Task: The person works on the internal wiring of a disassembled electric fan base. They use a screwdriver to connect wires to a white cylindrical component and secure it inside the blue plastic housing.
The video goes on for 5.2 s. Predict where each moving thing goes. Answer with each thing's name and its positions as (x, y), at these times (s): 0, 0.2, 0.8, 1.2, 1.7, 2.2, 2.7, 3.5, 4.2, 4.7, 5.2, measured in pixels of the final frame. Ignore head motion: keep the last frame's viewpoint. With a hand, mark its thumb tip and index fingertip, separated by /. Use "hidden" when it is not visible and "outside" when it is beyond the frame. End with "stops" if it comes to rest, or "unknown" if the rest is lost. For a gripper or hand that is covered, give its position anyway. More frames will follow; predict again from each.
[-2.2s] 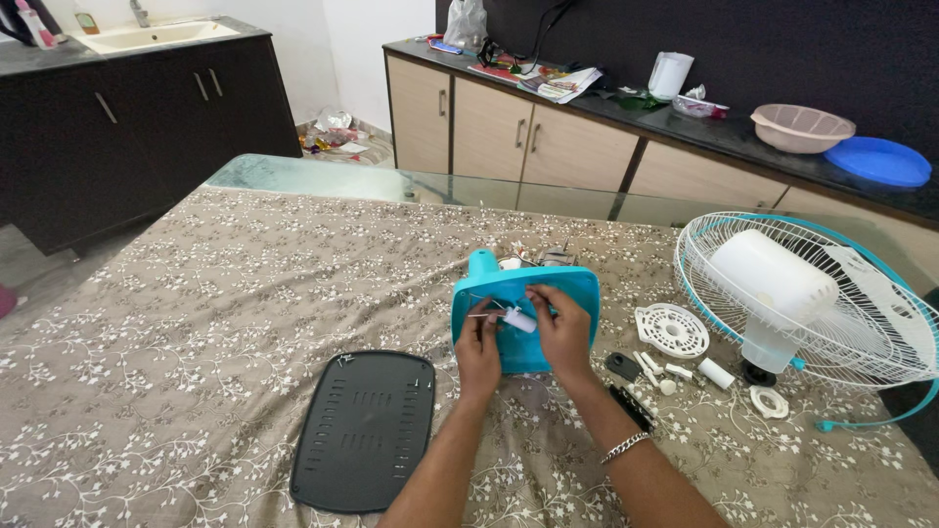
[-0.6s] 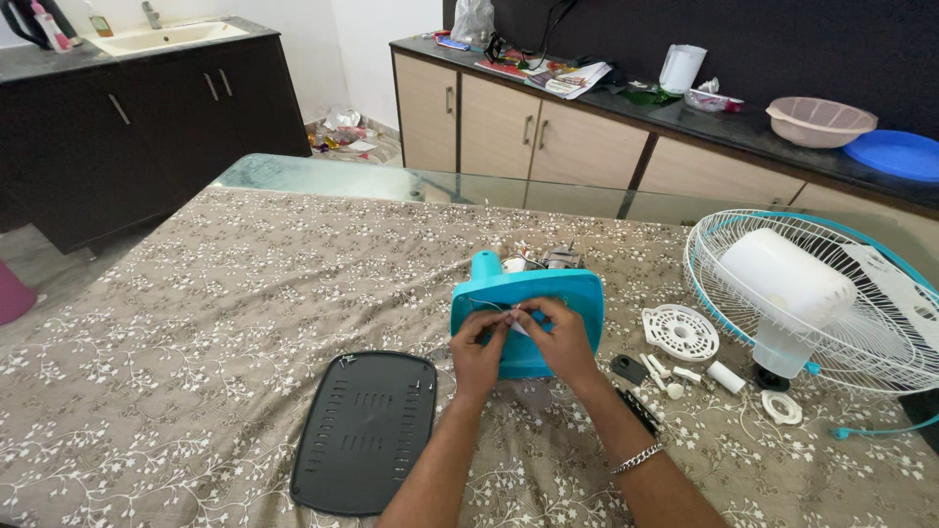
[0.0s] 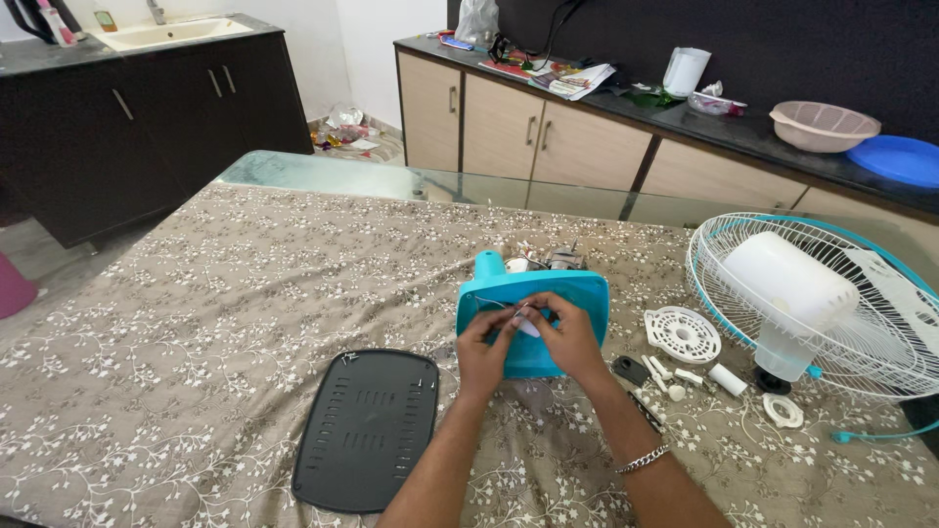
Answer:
left hand: (516, 323)/(514, 311) (502, 315)/(511, 310) (516, 323)/(514, 319) (514, 324)/(510, 310) (514, 324)/(515, 321) (518, 326)/(510, 313) (515, 324)/(514, 317) (507, 316)/(490, 307) (495, 318)/(485, 320) (501, 319)/(489, 315) (501, 320)/(495, 307)

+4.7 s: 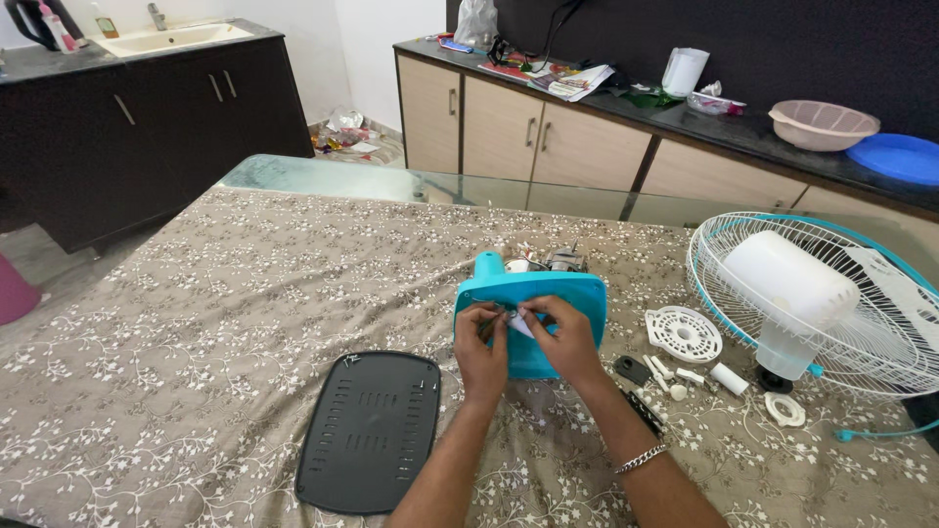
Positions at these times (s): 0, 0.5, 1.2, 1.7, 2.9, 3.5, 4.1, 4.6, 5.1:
left hand: (502, 319)/(490, 315) (503, 320)/(496, 307) (506, 318)/(501, 294) (511, 326)/(509, 318) (512, 321)/(513, 309) (505, 318)/(508, 305) stops

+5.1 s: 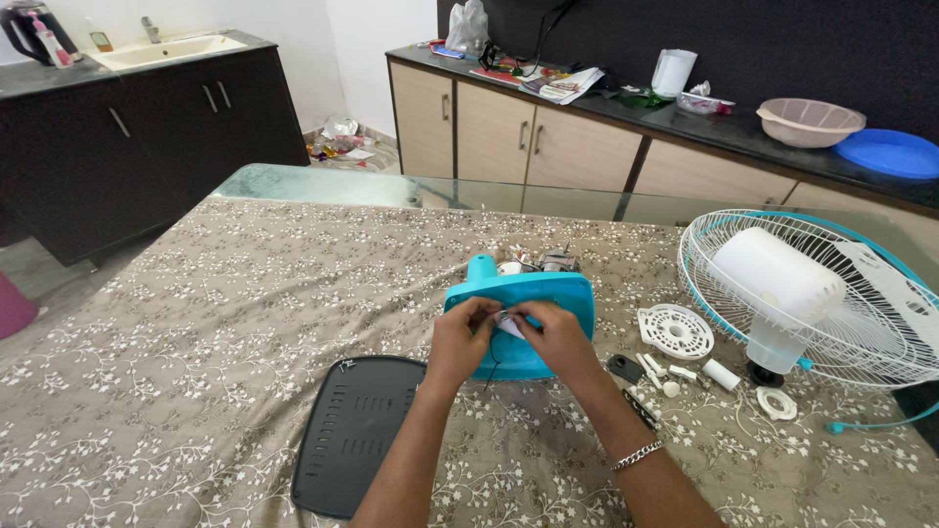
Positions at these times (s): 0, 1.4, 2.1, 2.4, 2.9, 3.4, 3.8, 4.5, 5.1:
left hand: (496, 315)/(497, 306) (492, 321)/(496, 309) (491, 317)/(499, 308) (490, 317)/(496, 306) (491, 312)/(483, 303) (491, 313)/(479, 306) (491, 315)/(477, 310) (490, 316)/(479, 310) (486, 322)/(494, 308)

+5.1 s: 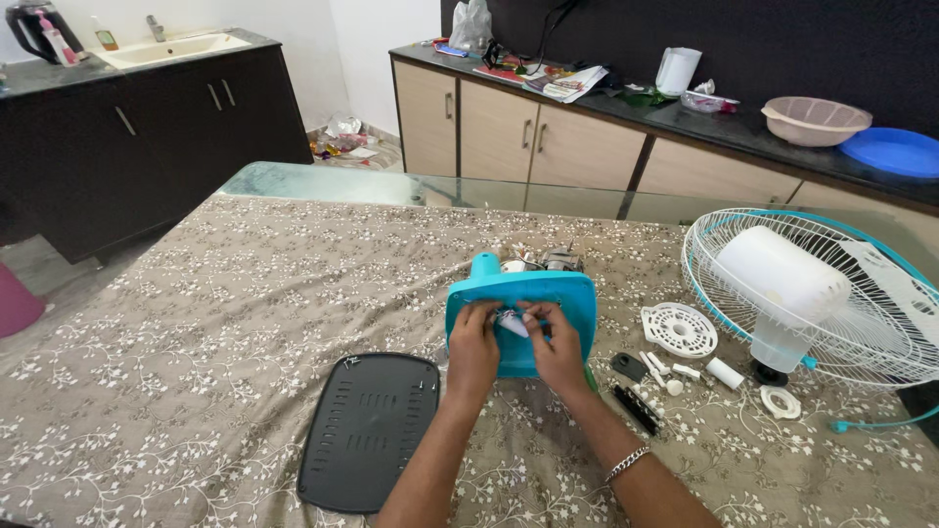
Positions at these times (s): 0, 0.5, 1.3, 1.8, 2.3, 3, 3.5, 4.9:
left hand: (488, 320)/(496, 305) (492, 322)/(502, 311) (484, 321)/(494, 311) (447, 314)/(441, 310) (473, 362)/(461, 339) (474, 346)/(475, 333) (534, 364)/(525, 338) (506, 332)/(503, 330)
right hand: (528, 316)/(526, 314) (527, 311)/(525, 313) (532, 308)/(529, 308) (512, 357)/(514, 342) (499, 393)/(491, 379) (539, 344)/(537, 338) (539, 340)/(535, 331) (535, 333)/(535, 315)

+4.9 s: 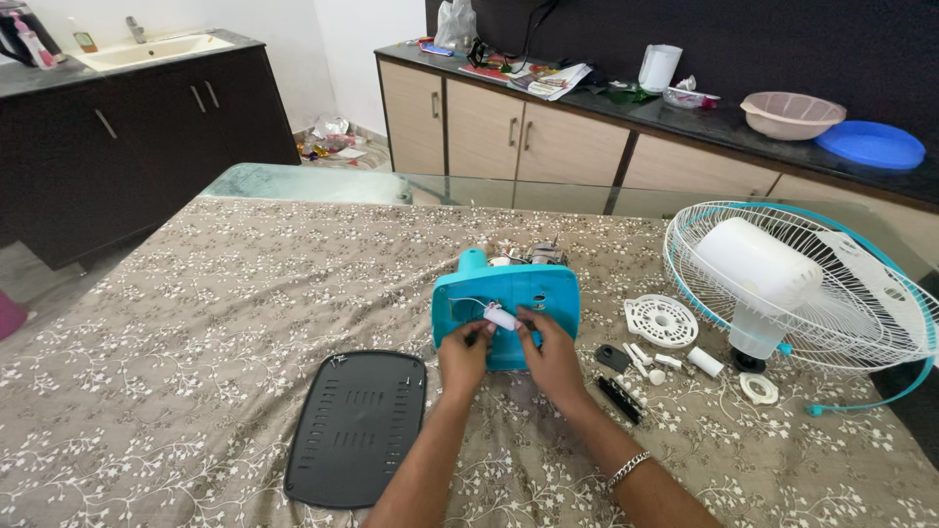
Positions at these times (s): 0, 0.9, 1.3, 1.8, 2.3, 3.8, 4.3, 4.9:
left hand: (491, 327)/(488, 325) (487, 322)/(470, 306) (490, 320)/(471, 303) (501, 314)/(481, 300) (488, 336)/(477, 326) (468, 339)/(468, 327) (475, 319)/(481, 308) (478, 332)/(484, 322)
right hand: (519, 327)/(519, 310) (511, 317)/(518, 306) (508, 312)/(510, 304) (516, 313)/(518, 301) (522, 311)/(521, 306) (501, 331)/(494, 321) (503, 322)/(494, 319) (500, 325)/(493, 312)

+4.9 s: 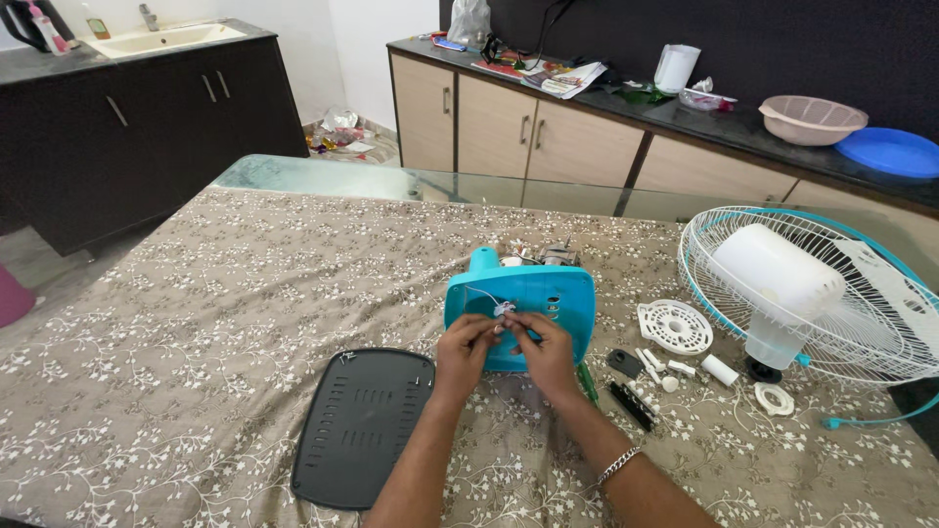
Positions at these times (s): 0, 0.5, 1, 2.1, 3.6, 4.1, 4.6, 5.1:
left hand: (491, 332)/(498, 322) (499, 336)/(501, 325) (507, 342)/(507, 328) (496, 334)/(495, 321) (486, 323)/(472, 306) (478, 321)/(484, 315) (493, 330)/(491, 312) (501, 334)/(504, 322)
right hand: (513, 326)/(506, 313) (509, 340)/(511, 328) (524, 328)/(523, 323) (510, 343)/(507, 333) (520, 324)/(516, 318) (523, 319)/(520, 312) (509, 330)/(505, 321) (517, 325)/(512, 318)

